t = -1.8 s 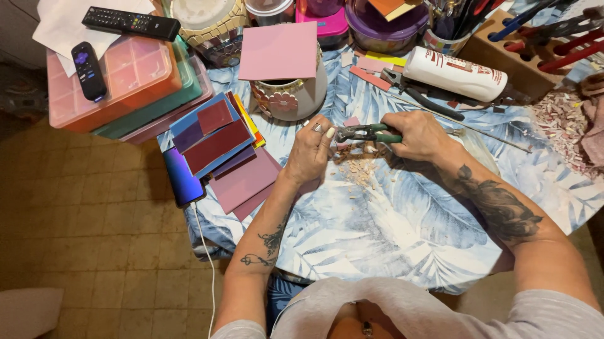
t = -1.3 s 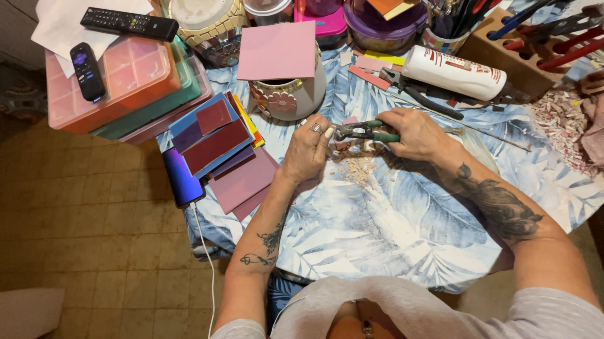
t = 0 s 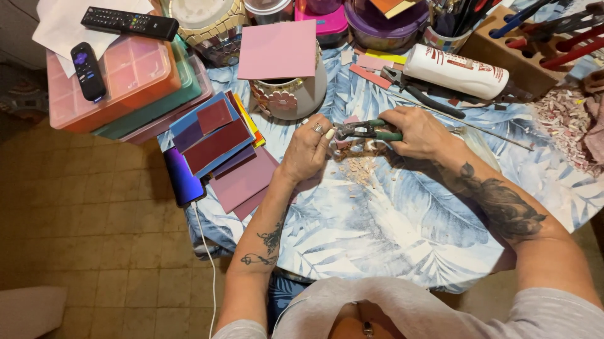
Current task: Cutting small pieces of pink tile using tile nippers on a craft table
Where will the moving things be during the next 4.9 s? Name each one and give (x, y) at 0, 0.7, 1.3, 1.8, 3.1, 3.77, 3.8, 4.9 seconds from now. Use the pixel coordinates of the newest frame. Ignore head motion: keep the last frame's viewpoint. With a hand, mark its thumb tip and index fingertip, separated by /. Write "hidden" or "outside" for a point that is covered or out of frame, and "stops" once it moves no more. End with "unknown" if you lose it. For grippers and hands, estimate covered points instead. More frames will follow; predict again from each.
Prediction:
green-handled tile nippers: (369, 130) (370, 130) (370, 129) (369, 130) (370, 130) (371, 129) (370, 128) (376, 110)
left hand: (333, 130)/(330, 140) (332, 129)/(329, 139) (332, 131)/(329, 141) (331, 132)/(330, 142) (333, 132)/(330, 142) (331, 130)/(330, 140) (330, 129)/(330, 139) (327, 127)/(339, 118)
right hand: (381, 136)/(382, 124) (383, 136)/(384, 124) (383, 137)/(380, 123) (382, 137)/(387, 129) (380, 135)/(388, 127) (384, 135)/(387, 127) (385, 134)/(387, 127) (370, 128)/(379, 133)

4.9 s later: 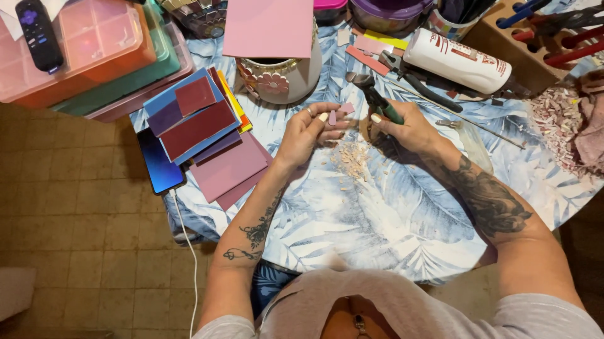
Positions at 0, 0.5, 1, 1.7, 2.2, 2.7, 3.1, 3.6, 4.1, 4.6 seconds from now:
green-handled tile nippers: (377, 100) (368, 113) (366, 117) (367, 119) (367, 119) (367, 120) (368, 120) (368, 123) (368, 123) (380, 96)
petal-shaped pink tile piece: (332, 118) (319, 109) (321, 113) (324, 116) (323, 117) hidden hidden hidden hidden (321, 108)
left hand: (324, 116)/(337, 107) (314, 107)/(312, 95) (319, 109)/(315, 103) (323, 112)/(319, 105) (323, 114)/(321, 106) (320, 114)/(319, 124) (320, 115)/(320, 128) (321, 118)/(319, 130) (322, 117)/(320, 130) (315, 110)/(325, 113)
right hand: (369, 119)/(378, 125) (385, 130)/(375, 110) (378, 130)/(371, 111) (379, 130)/(373, 114) (380, 131)/(371, 114) (380, 133)/(372, 118) (381, 134)/(379, 122) (381, 134)/(371, 115) (381, 133)/(378, 121) (381, 121)/(383, 116)

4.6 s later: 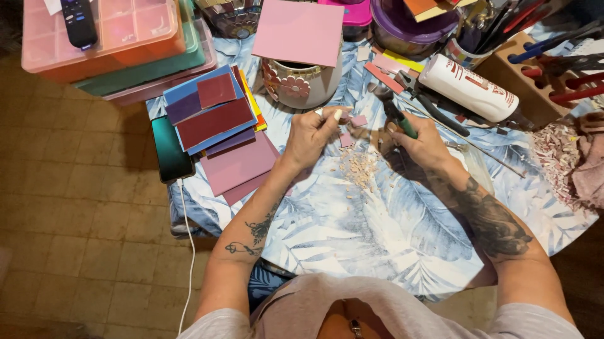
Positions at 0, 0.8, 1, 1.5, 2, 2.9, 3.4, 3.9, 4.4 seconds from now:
green-handled tile nippers: (394, 111) (401, 103) (401, 103) (400, 103) (400, 108) (390, 126) (385, 123) (382, 126) (381, 127)
petal-shaped pink tile piece: (343, 114) (349, 124) (349, 129) (349, 130) hidden hidden (342, 117) (348, 118) (349, 119)
left hand: (338, 114)/(346, 119) (342, 126)/(356, 114) (343, 138)/(355, 117) (347, 136)/(355, 117) (349, 130)/(359, 116) (373, 150)/(370, 150) (336, 115)/(344, 124) (343, 117)/(344, 128) (345, 118)/(344, 130)
right hand: (393, 135)/(395, 131) (393, 124)/(399, 138) (392, 122)/(397, 138) (392, 122)/(398, 136) (386, 130)/(391, 130) (382, 147)/(379, 129) (401, 139)/(393, 120) (397, 142)/(391, 120) (397, 143)/(391, 121)

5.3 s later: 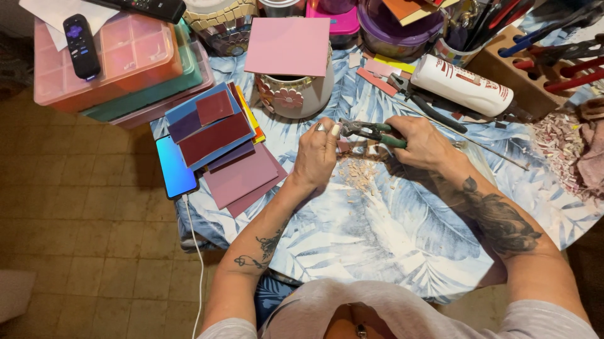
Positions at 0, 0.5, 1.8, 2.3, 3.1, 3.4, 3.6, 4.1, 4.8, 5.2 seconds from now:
green-handled tile nippers: (376, 132) (376, 132) (388, 110) (391, 108) (391, 112) (389, 113) stops
petal-shaped pink tile piece: (340, 127) (340, 127) hidden (275, 217) (281, 212) stops
left hand: (336, 127)/(336, 140) (336, 128)/(338, 140) (255, 213)/(253, 209) (277, 224)/(266, 213) (273, 221)/(269, 219) (278, 208)/(270, 201) (284, 162)/(280, 162) (289, 106)/(242, 80) stops

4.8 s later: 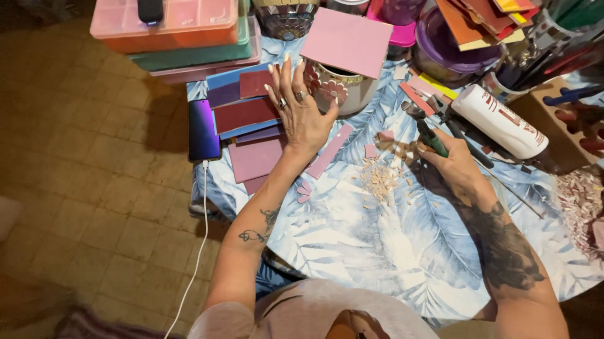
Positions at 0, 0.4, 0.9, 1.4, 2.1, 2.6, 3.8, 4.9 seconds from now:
left hand: (332, 98)/(301, 65) (335, 98)/(298, 64) (335, 100)/(296, 66) (322, 95)/(291, 72) (323, 95)/(292, 69) (324, 94)/(292, 68) (365, 151)/(370, 143) (378, 162)/(377, 155)

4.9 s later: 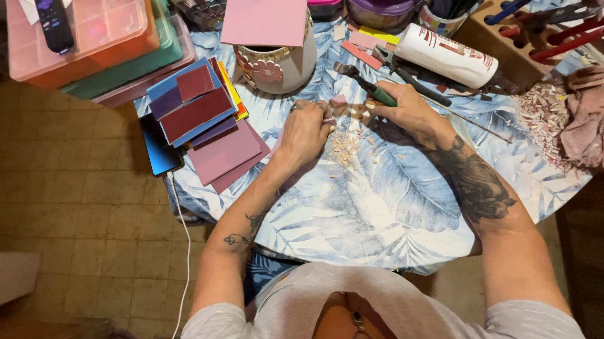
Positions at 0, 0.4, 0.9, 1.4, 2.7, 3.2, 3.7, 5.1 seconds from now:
green-handled tile nippers: (370, 88) (372, 93) (363, 112) stops
small square pink tile piece: (329, 121) (328, 97) (322, 102) (327, 104) stops
left hand: (328, 128)/(325, 122) (328, 106)/(330, 92) (314, 104)/(315, 94) (318, 109)/(319, 99) (320, 104)/(321, 94) stops
right hand: (369, 105)/(369, 95) (385, 111)/(379, 95) (380, 131)/(374, 106) (382, 130)/(376, 107) (381, 124)/(378, 104) (379, 126)/(377, 108) (380, 123)/(384, 116) (377, 122)/(380, 109)

